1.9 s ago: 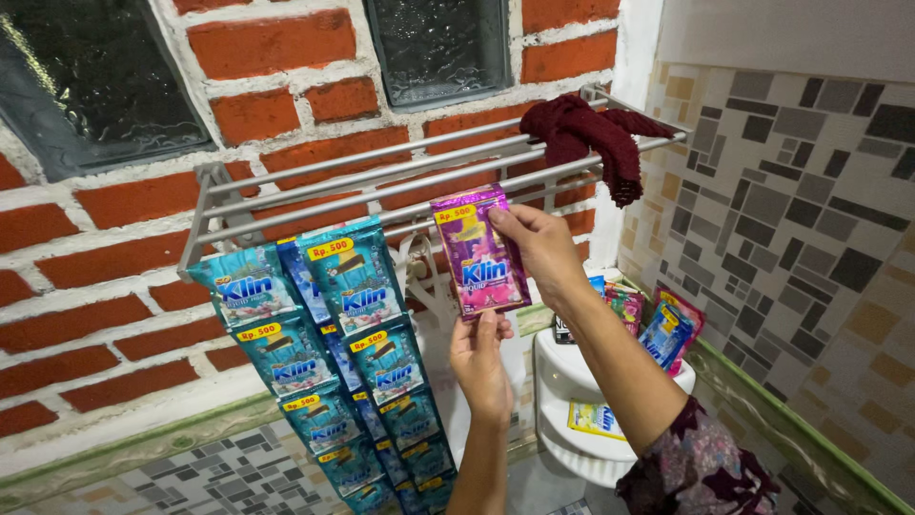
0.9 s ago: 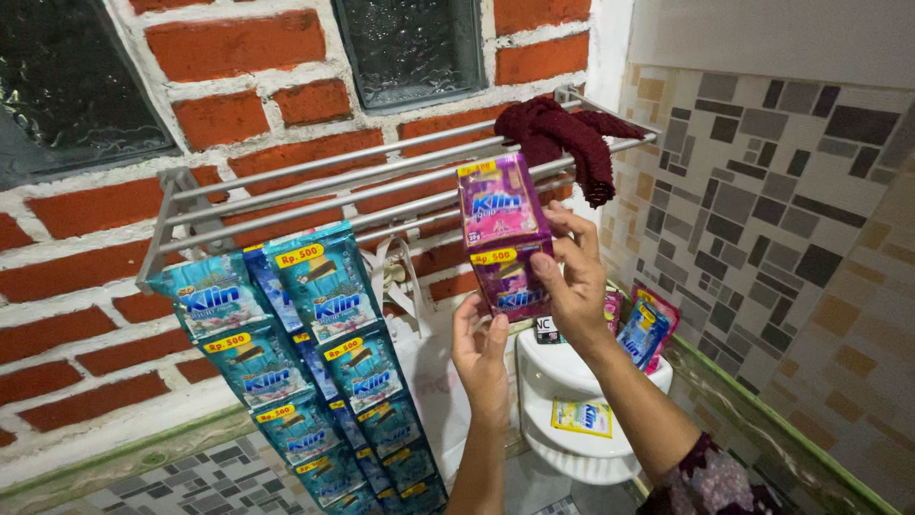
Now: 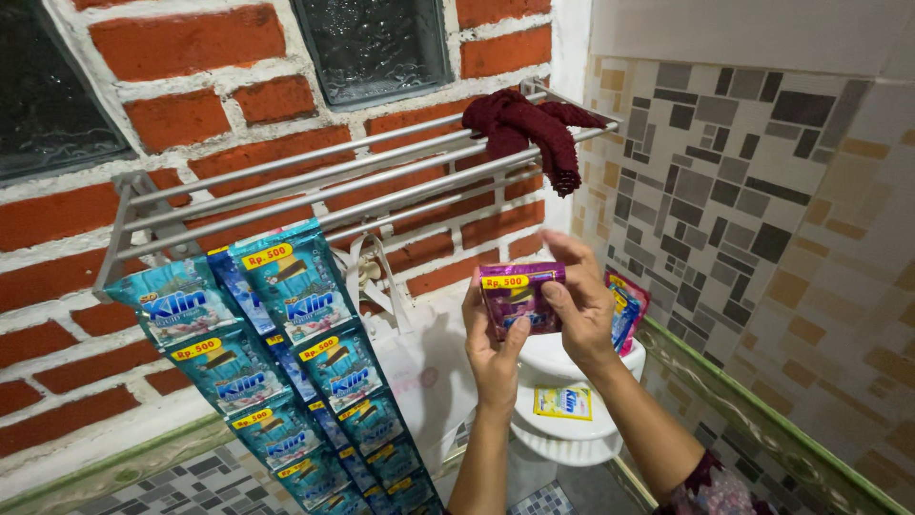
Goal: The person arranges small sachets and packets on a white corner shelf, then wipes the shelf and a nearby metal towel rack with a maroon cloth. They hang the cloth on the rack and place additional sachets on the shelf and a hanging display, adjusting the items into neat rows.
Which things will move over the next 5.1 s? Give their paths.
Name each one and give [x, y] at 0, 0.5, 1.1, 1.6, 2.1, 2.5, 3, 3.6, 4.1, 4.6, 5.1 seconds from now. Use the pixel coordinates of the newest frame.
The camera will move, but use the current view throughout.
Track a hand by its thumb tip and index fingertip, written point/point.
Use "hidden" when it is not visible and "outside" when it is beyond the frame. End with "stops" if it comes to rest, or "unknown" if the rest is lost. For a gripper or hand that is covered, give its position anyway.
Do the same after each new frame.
folded pink Klin sachet strip: [523, 299] [540, 313] [564, 386] [569, 424] [567, 418] [560, 409] [560, 396] stops
left hand: [524, 321]/[486, 280] [545, 337]/[522, 305] [555, 389]/[554, 374] [568, 421]/[571, 412] [557, 417]/[556, 414] [552, 406]/[547, 397] [546, 393]/[544, 383] [540, 390]/[539, 380] [537, 386]/[537, 387] [533, 380]/[534, 379] [527, 390]/[529, 383]
right hand: [544, 286]/[537, 277] [553, 299]/[577, 275] [583, 363]/[582, 358] [593, 405]/[592, 408] [591, 409]/[591, 415] [584, 410]/[580, 411] [584, 400]/[579, 400] [578, 390]/[578, 382] [586, 392]/[584, 392] [584, 395]/[586, 395] [580, 405]/[579, 404]

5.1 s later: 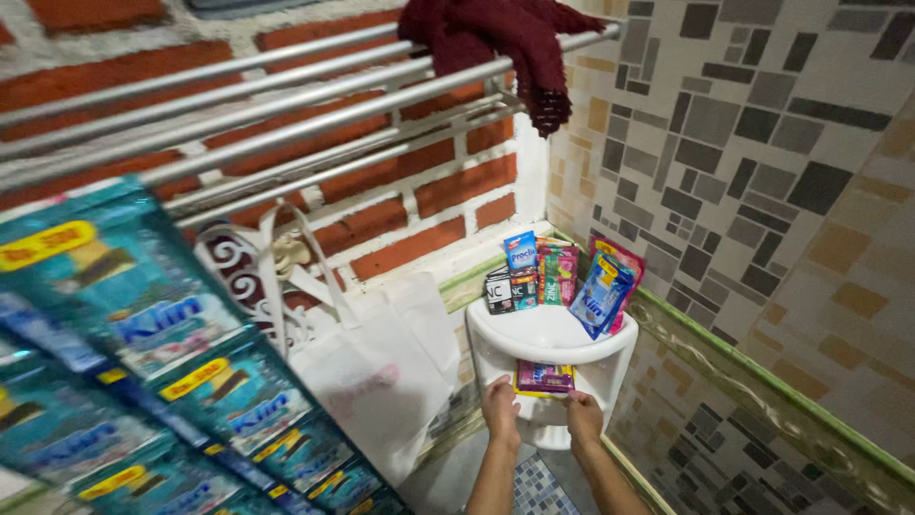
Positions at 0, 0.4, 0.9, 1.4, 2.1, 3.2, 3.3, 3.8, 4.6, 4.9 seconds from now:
teal Klin sachet strip: [236, 398] [236, 398] [236, 398] [236, 398] [233, 436] [300, 416] [315, 408] [318, 408] [303, 394] [304, 395]
blue Klin sachet strip: [157, 411] [157, 411] [157, 411] [157, 411] [157, 411] [199, 454] [199, 454] [192, 464] [176, 472] [188, 467]
left hand: [507, 379]/[509, 370] [476, 381]/[475, 369] [359, 438]/[328, 435] [282, 445]/[231, 455] [252, 456]/[226, 454] [214, 451]/[187, 446] [209, 449]/[184, 444] [213, 440]/[198, 436] [215, 443]/[188, 443] [232, 432]/[213, 427]
right hand: [568, 391]/[567, 390] [513, 402]/[511, 391] [441, 424]/[433, 416] [360, 425]/[346, 406] [308, 423]/[287, 431] [308, 321]/[301, 330] [323, 312]/[316, 316] [326, 325]/[320, 316] [314, 330]/[310, 324] [316, 329]/[313, 325]

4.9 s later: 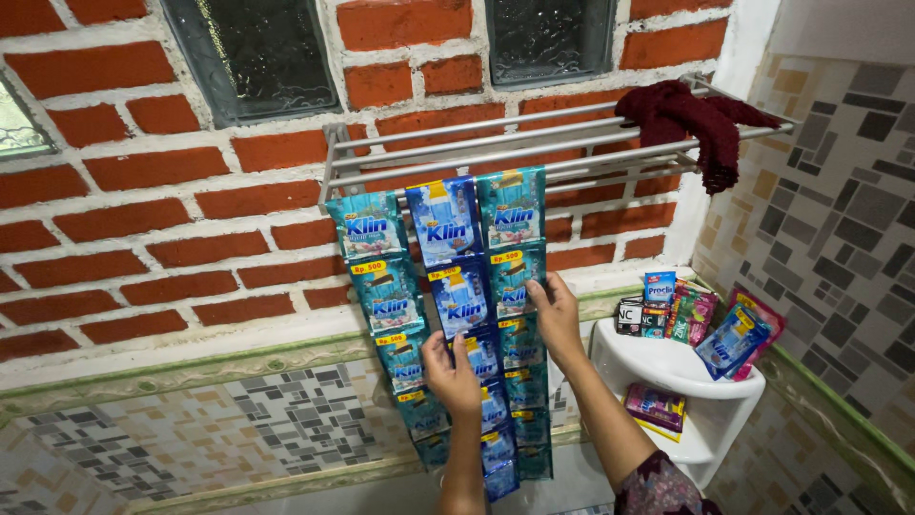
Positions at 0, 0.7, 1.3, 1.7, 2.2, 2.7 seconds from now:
teal Klin sachet strip: [519, 320] [516, 323] [500, 326] [494, 326] [503, 322] [502, 326]
blue Klin sachet strip: [467, 332] [445, 335] stops
left hand: [458, 336]/[446, 330] [400, 342]/[362, 343] [407, 350]/[384, 350] [414, 356]/[372, 355] [467, 371]/[460, 366] [500, 382]/[486, 374]
right hand: [530, 283]/[525, 282] [525, 293]/[543, 266] [503, 290]/[513, 267] [499, 299]/[513, 269] [511, 323]/[526, 319] [516, 346]/[515, 348]

